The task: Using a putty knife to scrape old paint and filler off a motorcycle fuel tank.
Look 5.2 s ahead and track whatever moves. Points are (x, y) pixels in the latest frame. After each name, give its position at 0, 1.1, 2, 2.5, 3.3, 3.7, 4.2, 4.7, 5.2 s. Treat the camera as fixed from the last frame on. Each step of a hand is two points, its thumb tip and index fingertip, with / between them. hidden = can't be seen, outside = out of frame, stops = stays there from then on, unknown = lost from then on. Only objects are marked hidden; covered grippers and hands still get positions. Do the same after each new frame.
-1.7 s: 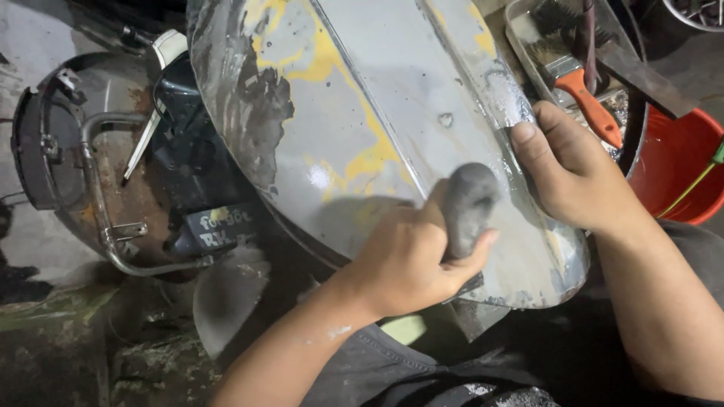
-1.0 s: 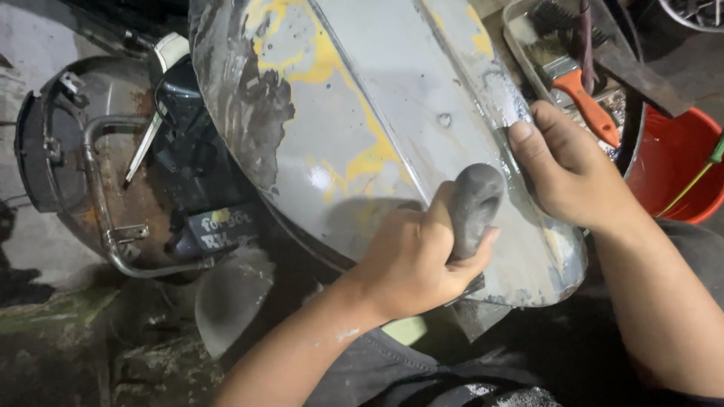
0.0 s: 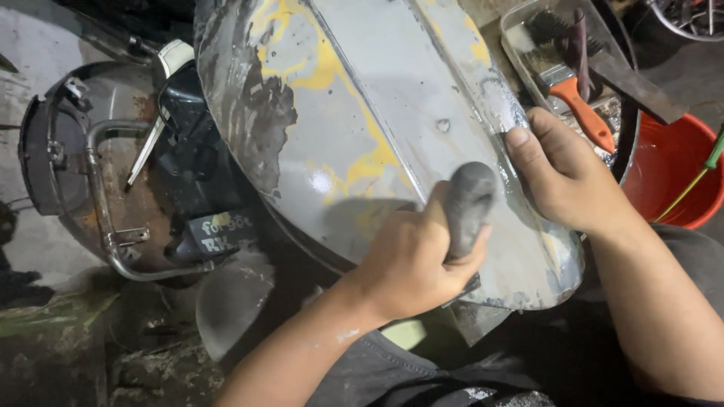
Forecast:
gray-handled putty knife: (464, 235) (459, 232) (463, 239) (463, 238) (465, 240) (460, 238) (463, 240) (442, 228) (398, 187)
left hand: (485, 235)/(460, 215) (481, 231)/(456, 210) (485, 237)/(464, 215) (485, 235)/(460, 215) (487, 237)/(457, 220) (485, 235)/(459, 211) (489, 239)/(465, 219) (476, 227)/(456, 204) (433, 196)/(397, 137)

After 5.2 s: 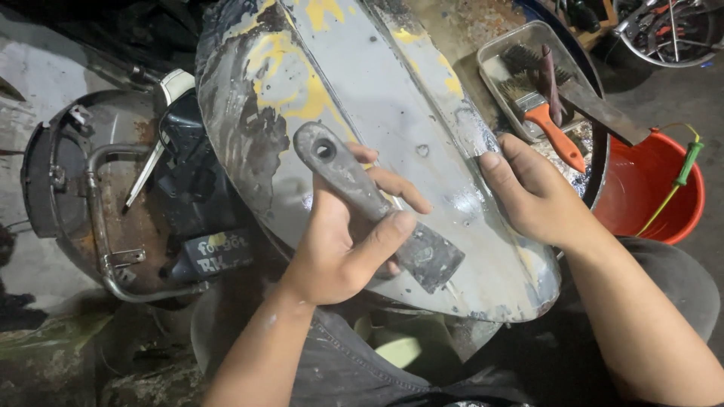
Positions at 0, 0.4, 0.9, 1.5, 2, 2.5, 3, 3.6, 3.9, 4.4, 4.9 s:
gray-handled putty knife: (377, 207) (384, 218) (388, 221) (385, 181) (389, 162) (391, 157) (403, 182) (402, 181) (393, 166) (400, 181) (387, 188)
left hand: (407, 214)/(375, 161) (409, 264)/(378, 174) (415, 251)/(410, 209) (383, 186)/(392, 144) (399, 168)/(406, 112) (405, 157)/(412, 111) (424, 208)/(413, 116) (435, 237)/(412, 142) (442, 186)/(410, 155) (434, 216)/(429, 198) (419, 205)/(409, 178)

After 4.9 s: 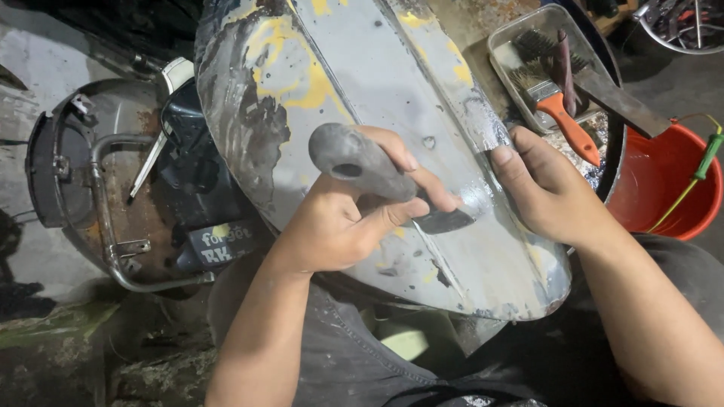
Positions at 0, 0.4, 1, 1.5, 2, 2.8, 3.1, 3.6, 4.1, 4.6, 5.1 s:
gray-handled putty knife: (393, 183) (386, 186) (394, 204) (395, 205) (389, 196) (409, 226) (400, 219) (414, 246) (429, 256) (418, 252) (410, 252)
left hand: (426, 202)/(416, 173) (421, 210)/(411, 185) (436, 219)/(430, 210) (433, 222)/(426, 208) (426, 212)/(425, 184) (448, 249)/(447, 233) (431, 233)/(432, 219) (433, 254)/(451, 257) (437, 268)/(463, 260) (447, 267)/(449, 258) (439, 263)/(446, 255)

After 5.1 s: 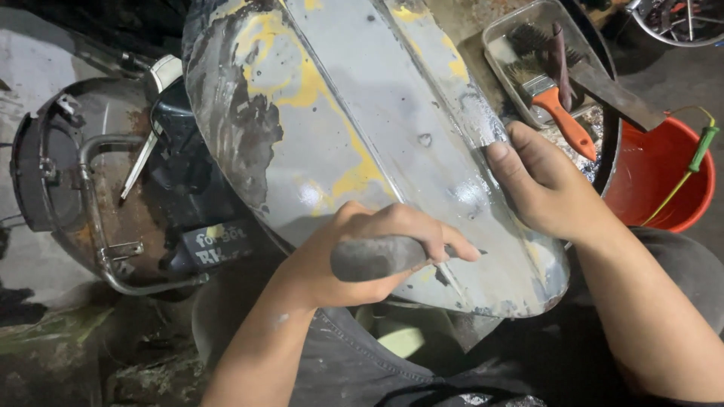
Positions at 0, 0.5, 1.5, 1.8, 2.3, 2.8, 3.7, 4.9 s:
gray-handled putty knife: (405, 254) (411, 231) (450, 279) (416, 250) (438, 269) (386, 232) (431, 258) (412, 267)
left hand: (435, 264)/(442, 256) (444, 250)/(440, 229) (457, 285)/(472, 274) (445, 266)/(448, 251) (459, 285)/(477, 265) (421, 243)/(419, 226) (457, 277)/(465, 253) (421, 272)/(446, 263)

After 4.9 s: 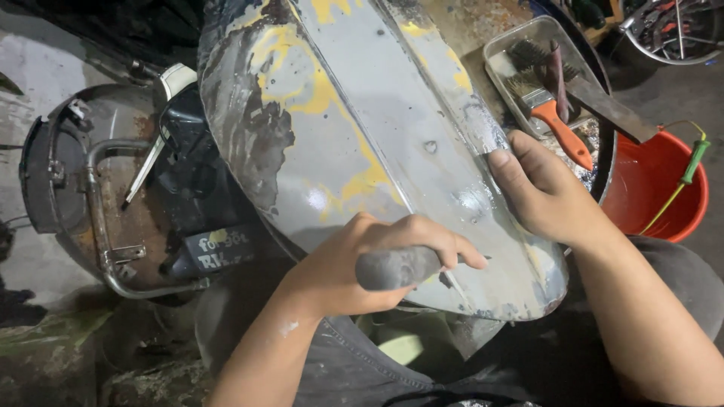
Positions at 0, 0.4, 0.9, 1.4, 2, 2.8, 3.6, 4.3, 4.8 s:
gray-handled putty knife: (419, 265) (435, 251) (449, 264) (455, 279) (441, 262) (354, 184) (379, 273) (371, 287) (353, 273)
left hand: (427, 270)/(451, 260) (459, 264)/(463, 250) (471, 276)/(483, 262) (455, 289)/(480, 277) (455, 282)/(474, 271) (389, 210)/(393, 198) (430, 270)/(408, 246) (425, 285)/(392, 269) (393, 272)/(380, 261)

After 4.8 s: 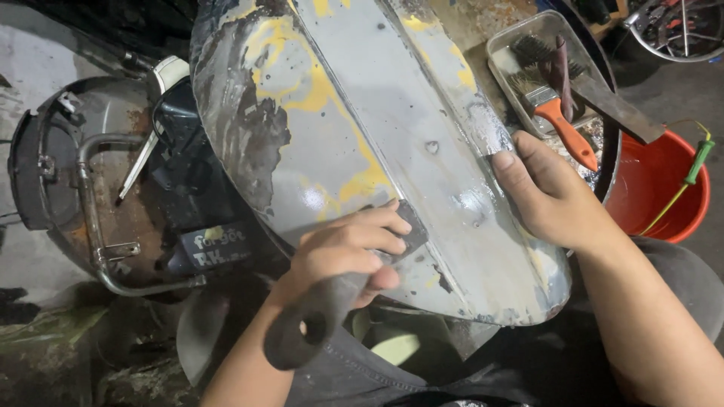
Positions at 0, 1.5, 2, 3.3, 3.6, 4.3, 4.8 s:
gray-handled putty knife: (351, 280) (338, 255) (322, 250) (330, 248) (309, 238) (323, 236) (288, 214)
left hand: (393, 280)/(379, 268) (375, 248)/(358, 243) (356, 260)/(349, 240) (368, 239)/(353, 234) (344, 231)/(353, 225) (361, 226)/(347, 223) (316, 217)/(296, 198)

